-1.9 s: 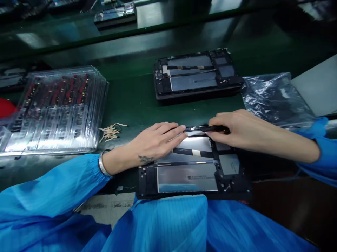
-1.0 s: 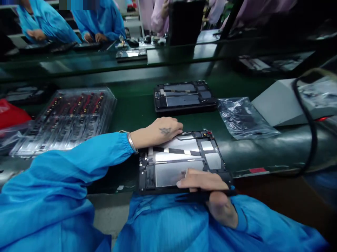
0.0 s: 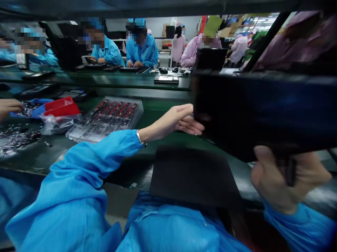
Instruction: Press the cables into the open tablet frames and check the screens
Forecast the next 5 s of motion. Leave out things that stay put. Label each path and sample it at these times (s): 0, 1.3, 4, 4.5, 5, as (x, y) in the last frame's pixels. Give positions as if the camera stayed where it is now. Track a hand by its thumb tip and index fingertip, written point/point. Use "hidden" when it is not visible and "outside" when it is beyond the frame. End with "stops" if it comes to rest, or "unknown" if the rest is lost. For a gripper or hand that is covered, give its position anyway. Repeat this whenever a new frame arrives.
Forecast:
open black tablet with silver batteries: (266, 113) (200, 152) (164, 96) stops
open black tablet with silver batteries: hidden hidden (228, 93) (239, 74) (188, 153)
black tweezers: (290, 172) (256, 154) hidden hidden outside
left hand: (202, 110)/(198, 118) (200, 122)/(195, 118) unknown
right hand: (252, 145)/(264, 134) (236, 169)/(227, 149) (226, 107)/(227, 100) (252, 68)/(257, 63) (334, 181)/outside

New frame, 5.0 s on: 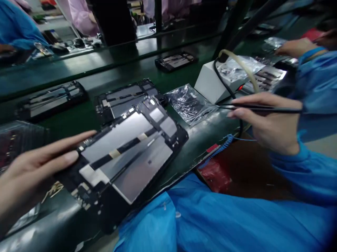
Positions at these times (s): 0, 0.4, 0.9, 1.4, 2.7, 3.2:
open black tablet with silver batteries: (126, 157) (140, 171) (141, 172) (156, 170) (143, 171) (137, 182)
black tweezers: (261, 108) (224, 109) (223, 109) (260, 119) (152, 119) (143, 129)
left hand: (85, 152)/(94, 138) (104, 152)/(117, 145) (106, 151)/(119, 149) (155, 127)/(165, 122) (125, 151)/(131, 145) (126, 154)/(132, 149)
right hand: (230, 113)/(231, 104) (211, 112)/(210, 110) (211, 111)/(209, 111) (240, 119)/(237, 118) (141, 131)/(143, 133) (134, 139)/(137, 139)

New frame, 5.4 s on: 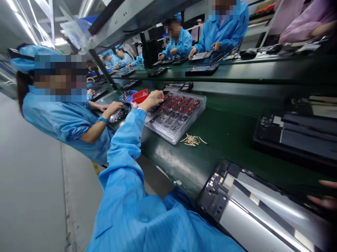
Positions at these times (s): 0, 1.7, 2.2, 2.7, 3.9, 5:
thin black flex cable: hidden (166, 101) (170, 105) (188, 87) (316, 201) (300, 175)
left hand: (162, 101)/(162, 100) (171, 93)/(173, 90) (175, 96)/(177, 97) (188, 86)/(193, 85) (316, 189)/(298, 181) outside/(317, 176)

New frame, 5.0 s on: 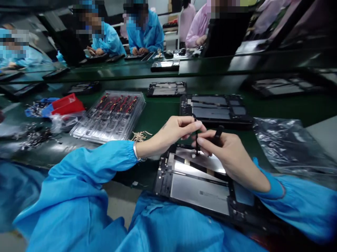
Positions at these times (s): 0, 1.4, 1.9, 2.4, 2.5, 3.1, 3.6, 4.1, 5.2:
black tweezers: (217, 134) hidden hidden (240, 144) (246, 142) (227, 134) (234, 156) (240, 157) (241, 156)
thin black flex cable: (196, 137) (192, 154) (194, 155) (195, 155) (200, 150) (201, 128) (203, 152) (209, 154) (212, 154)
left hand: (207, 125)/(203, 133) (188, 130)/(190, 136) (130, 188)/(133, 186) (160, 175)/(162, 165) (189, 162)/(182, 150) (210, 126)/(213, 127) (184, 147)/(191, 142) (188, 151)/(193, 152) (193, 157)/(195, 155)

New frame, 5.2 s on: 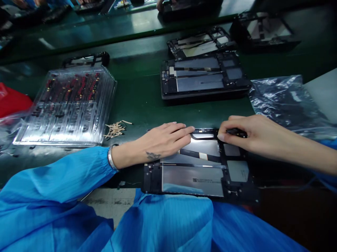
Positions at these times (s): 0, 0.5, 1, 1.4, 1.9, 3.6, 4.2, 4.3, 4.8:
open black tablet with silver batteries: (199, 164) (199, 164) (199, 164) (199, 164) (195, 169) hidden (251, 121) (245, 119) (244, 115)
black tweezers: (236, 132) (234, 133) (229, 134) (225, 135) (291, 248) hidden (336, 145) (324, 141) (301, 141)
left hand: (183, 143)/(185, 139) (182, 145)/(194, 136) (182, 145)/(194, 137) (182, 144)/(196, 137) (205, 142)/(209, 136) (196, 80)/(201, 87) (199, 98)/(172, 123) (193, 103)/(176, 121) (192, 114)/(183, 117)

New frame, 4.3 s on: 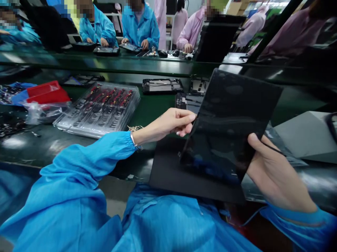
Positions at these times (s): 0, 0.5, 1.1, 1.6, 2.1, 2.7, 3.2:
open black tablet with silver batteries: (231, 127) (231, 129) (224, 135) (227, 135) (255, 111) (206, 153) (198, 168)
black tweezers: (273, 148) (265, 151) (258, 153) (261, 153) (292, 148) (262, 176) (211, 186)
left hand: (204, 116)/(191, 126) (201, 124)/(193, 127) (198, 127)/(191, 129) (197, 128)/(190, 130) (201, 116)/(193, 122) (178, 118)/(185, 112) (157, 142)/(158, 136)
right hand: (249, 131)/(246, 127) (240, 139)/(244, 129) (235, 141)/(237, 130) (239, 139)/(242, 132) (267, 126)/(266, 123) (229, 176)/(221, 168) (205, 193)/(191, 181)

